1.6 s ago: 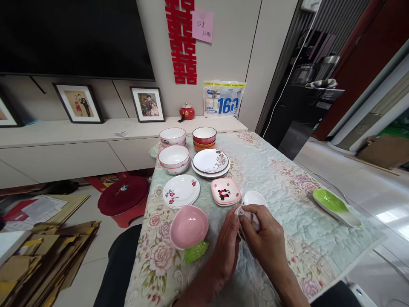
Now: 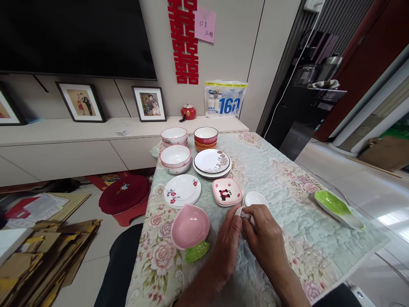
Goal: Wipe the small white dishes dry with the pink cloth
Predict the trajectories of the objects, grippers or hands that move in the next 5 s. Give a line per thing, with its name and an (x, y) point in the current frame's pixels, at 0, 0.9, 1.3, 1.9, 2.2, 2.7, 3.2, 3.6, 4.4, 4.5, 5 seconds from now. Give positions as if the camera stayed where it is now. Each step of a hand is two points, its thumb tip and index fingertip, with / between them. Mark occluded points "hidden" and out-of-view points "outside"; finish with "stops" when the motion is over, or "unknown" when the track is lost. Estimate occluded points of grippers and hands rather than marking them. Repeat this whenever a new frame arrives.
pink cloth: (248, 217) (244, 219) (250, 223) (262, 214) (260, 219) (254, 227) (246, 226) (256, 222) (256, 222) (255, 221) (256, 219)
left hand: (238, 214)/(243, 203) (237, 213)/(244, 205) (237, 213)/(246, 205) (248, 221)/(248, 214) (239, 228)/(249, 220) (239, 227)/(248, 226) (242, 220)/(244, 221) (236, 215)/(241, 219) (234, 216)/(240, 219) (234, 215)/(239, 217) (238, 218)/(243, 222)
right hand: (247, 216)/(242, 215) (247, 225)/(242, 226) (243, 222)/(239, 220) (261, 212)/(257, 208) (257, 217)/(251, 214) (254, 223)/(239, 218) (254, 218)/(242, 215) (247, 215)/(242, 210) (246, 215)/(242, 206) (244, 215)/(241, 204) (253, 215)/(246, 204)

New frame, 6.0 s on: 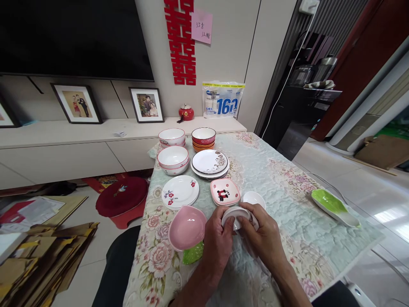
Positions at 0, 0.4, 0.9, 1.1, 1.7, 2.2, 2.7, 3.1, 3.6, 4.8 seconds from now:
small white dish: (236, 218) (238, 222) (239, 224) (238, 225) (233, 217) (241, 219) (244, 225) (244, 221) (245, 222) (246, 230)
pink cloth: (254, 222) (256, 229) (244, 231) (244, 233) (244, 219) (256, 224) (254, 223) (260, 230) (259, 228) (257, 231)
left hand: (232, 216)/(235, 213) (236, 224)/(239, 220) (238, 223)/(242, 227) (241, 224)/(244, 229) (246, 228)/(241, 205) (258, 236)/(249, 205) (253, 228)/(256, 218) (258, 235)/(253, 210) (259, 237)/(253, 208) (249, 224)/(258, 220)
right hand: (243, 215)/(239, 206) (246, 217)/(242, 208) (250, 220)/(238, 212) (249, 222)/(235, 214) (246, 218)/(237, 209) (250, 224)/(243, 223) (251, 220)/(245, 217) (250, 219)/(249, 216) (251, 216)/(250, 213) (254, 229)/(246, 227)

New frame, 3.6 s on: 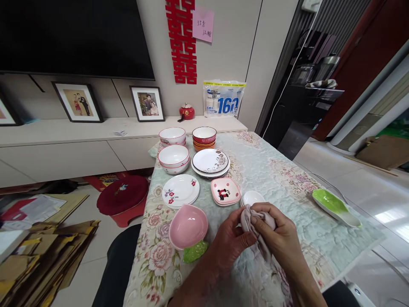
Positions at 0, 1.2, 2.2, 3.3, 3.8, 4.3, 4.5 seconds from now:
small white dish: (246, 221) (247, 229) (244, 220) (244, 221) (246, 226) (245, 217) (234, 204)
pink cloth: (259, 228) (258, 231) (256, 222) (259, 232) (255, 225) (262, 238) (256, 239)
left hand: (260, 236)/(254, 208) (250, 224)/(259, 219) (258, 235)/(249, 205) (256, 236)/(252, 207) (252, 225)/(258, 220) (258, 234)/(243, 199) (241, 217)/(226, 189)
right hand: (252, 215)/(251, 212) (255, 228)/(247, 226) (251, 221)/(246, 220) (249, 225)/(249, 223) (254, 222)/(246, 220) (254, 227)/(249, 224) (250, 226)/(245, 224)

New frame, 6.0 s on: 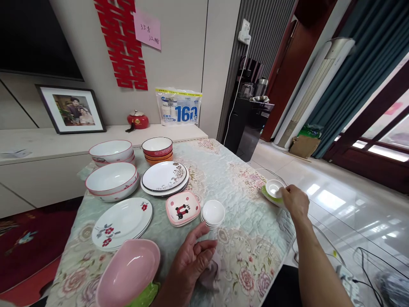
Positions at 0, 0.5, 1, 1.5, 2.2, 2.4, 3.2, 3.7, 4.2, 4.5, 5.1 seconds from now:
small white dish: (275, 188) (271, 192) (271, 193) (262, 197) stops
small white dish: (213, 211) (213, 211) (213, 211) (212, 212) (197, 237) (186, 231) (186, 232) (182, 231) (185, 236) (182, 234) (182, 233)
pink cloth: (210, 273) (210, 273) (210, 273) (210, 273) (210, 273) (210, 273) (206, 243) (192, 241) (195, 232) (206, 245) (199, 238)
left hand: (209, 246)/(206, 225) (208, 244)/(206, 226) (207, 242)/(206, 227) (204, 244)/(203, 230) (183, 227)/(199, 218) (169, 225)/(182, 211) (180, 228)/(189, 212) (180, 232)/(187, 214) (181, 232)/(193, 217) (189, 238)/(187, 216) (186, 235)/(187, 215)
right hand: (284, 189)/(282, 192) (278, 194)/(282, 193) (276, 187)/(276, 194) (216, 207)/(219, 209) (203, 218)/(204, 223) (210, 224)/(208, 227) (204, 222)/(194, 213) (188, 236)/(180, 230) (196, 223)/(187, 224) (197, 230)/(197, 235) (196, 225)/(193, 228)

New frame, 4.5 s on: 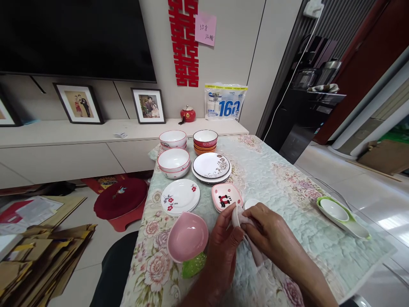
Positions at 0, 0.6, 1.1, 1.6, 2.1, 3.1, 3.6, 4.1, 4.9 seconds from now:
small white dish: (238, 220) (237, 219) (240, 224) (240, 228) (239, 226) (248, 236) (247, 232) (240, 228) (239, 230)
pink cloth: (253, 239) (246, 229) (249, 226) (245, 230) (244, 220) (252, 220) (254, 222) (249, 223) (243, 225)
left hand: (243, 226)/(237, 205) (239, 222)/(237, 204) (241, 224)/(241, 206) (233, 216)/(247, 216) (240, 221)/(242, 206) (253, 230)/(256, 220) (255, 232)/(261, 227) (244, 226)/(247, 233) (237, 230)/(242, 234)
right hand: (245, 221)/(245, 225) (244, 216)/(241, 218) (246, 213)/(241, 214) (245, 230)/(239, 234) (246, 215)/(244, 219) (261, 219)/(249, 215) (257, 221)/(250, 225) (250, 226)/(248, 229) (250, 225)/(248, 231)

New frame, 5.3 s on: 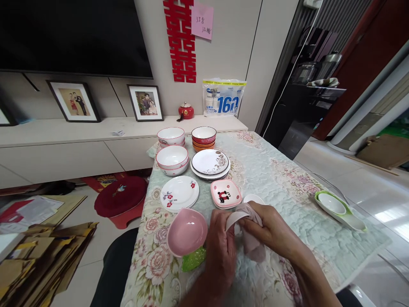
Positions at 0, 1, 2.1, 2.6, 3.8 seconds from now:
pink cloth: (251, 233) (247, 243) (263, 248) (253, 229) (251, 235)
left hand: (229, 221)/(238, 220) (228, 216)/(233, 220) (235, 219)/(236, 212) (235, 214)/(240, 201) (241, 221)/(238, 201)
right hand: (242, 219)/(246, 225) (237, 222)/(239, 228) (245, 222)/(255, 234) (247, 212)/(244, 210) (244, 217)/(241, 221)

